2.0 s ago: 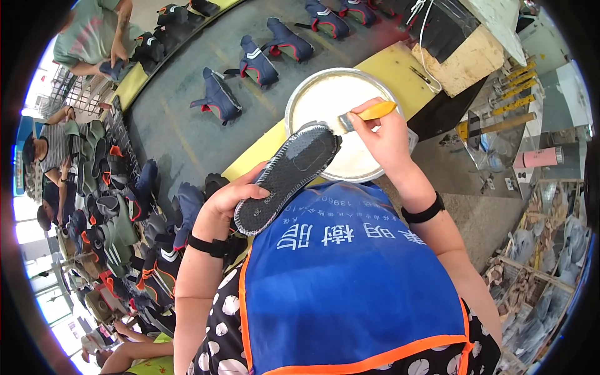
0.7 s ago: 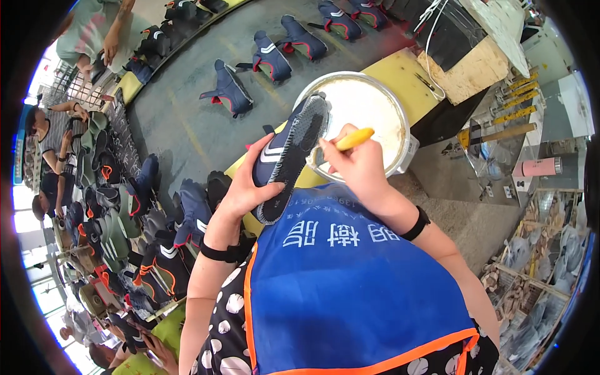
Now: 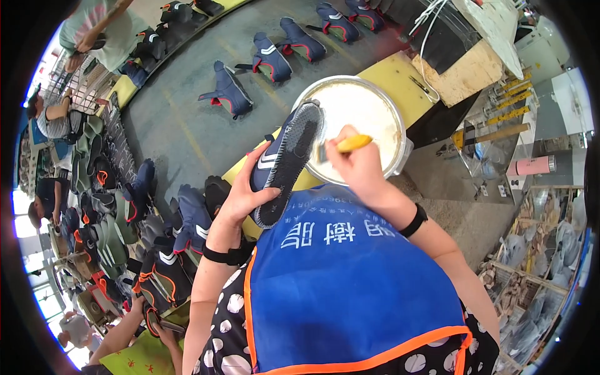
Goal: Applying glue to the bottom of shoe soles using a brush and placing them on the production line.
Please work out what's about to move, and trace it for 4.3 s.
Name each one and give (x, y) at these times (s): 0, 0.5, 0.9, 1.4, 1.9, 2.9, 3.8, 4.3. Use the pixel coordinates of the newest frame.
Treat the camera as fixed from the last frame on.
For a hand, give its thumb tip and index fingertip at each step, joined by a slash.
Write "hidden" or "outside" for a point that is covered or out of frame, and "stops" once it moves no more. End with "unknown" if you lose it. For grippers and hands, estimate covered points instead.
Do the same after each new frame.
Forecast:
yellow-handled glue brush: (343, 146) (341, 91) (373, 100) (366, 96) (359, 95) (406, 131) (400, 133) (406, 136)
navy shoe upper with red trim: (287, 164) (273, 157) (203, 135) (204, 119) (218, 106) stops
navy shoe upper with red trim: (141, 187) (141, 187) (141, 187) (141, 187) (147, 186) (270, 161) (246, 163) (251, 164)
left hand: (278, 192)/(271, 145) (261, 190)/(260, 144) (205, 128)/(194, 136) (207, 124)/(190, 124) (141, 197)/(140, 200) (254, 163)/(250, 175) (251, 179)/(229, 162) (253, 177)/(246, 164)
right hand: (328, 145)/(338, 150) (329, 91)/(335, 94) (364, 96)/(368, 98) (361, 90)/(365, 92) (352, 90)/(356, 92) (400, 124)/(403, 129) (395, 129)/(391, 122) (394, 133)/(392, 133)

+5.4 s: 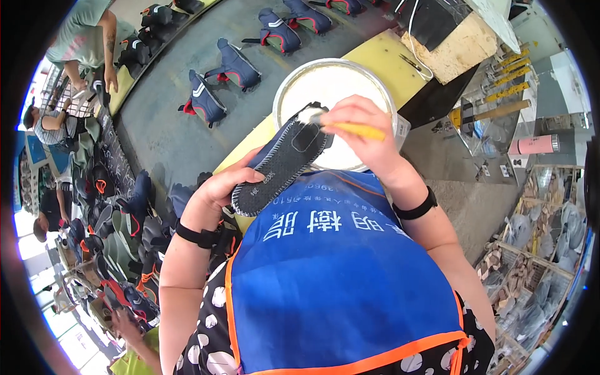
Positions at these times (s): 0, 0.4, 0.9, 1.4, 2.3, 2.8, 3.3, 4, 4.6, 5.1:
yellow-handled glue brush: (345, 126) (349, 113) (356, 102) (354, 104) (358, 95) (358, 90) (341, 111) (370, 90) (340, 85) (347, 97)
navy shoe upper with red trim: (281, 161) (284, 163) (282, 164) (280, 155) (279, 163) (276, 165) (254, 154) (186, 116) stops
navy shoe upper with red trim: (182, 201) (182, 201) (182, 201) (182, 201) (182, 201) (182, 201) (182, 201) (182, 201) (182, 201) (188, 218)
left hand: (259, 175)/(278, 150) (257, 175)/(278, 159) (254, 178)/(278, 154) (254, 180)/(268, 139) (248, 180)/(273, 156) (244, 180)/(269, 164) (237, 173)/(257, 155) (203, 125)/(178, 131) (233, 205)/(217, 192) (220, 242)/(180, 228)
right hand: (328, 131)/(327, 121) (338, 121)/(338, 114) (343, 104)/(347, 101) (337, 99)/(345, 106) (336, 98)/(339, 91) (342, 93)/(346, 90) (327, 114)/(336, 119) (363, 83)/(368, 90) (331, 80)/(337, 85) (338, 91)/(346, 97)

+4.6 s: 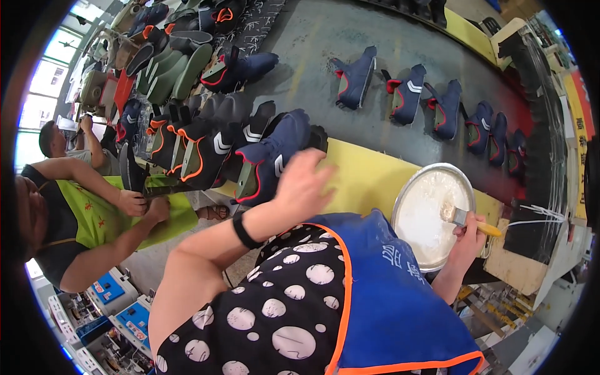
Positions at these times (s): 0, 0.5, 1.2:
yellow-handled glue brush: (471, 221) (468, 236) (473, 250)
navy shoe upper with red trim: (272, 155) (278, 143) (339, 132)
left hand: (331, 189)/(335, 167) (270, 185)/(264, 142) (307, 186)/(335, 145)
right hand: (471, 213)/(470, 219) (470, 227)/(468, 234) (476, 243)/(472, 247)

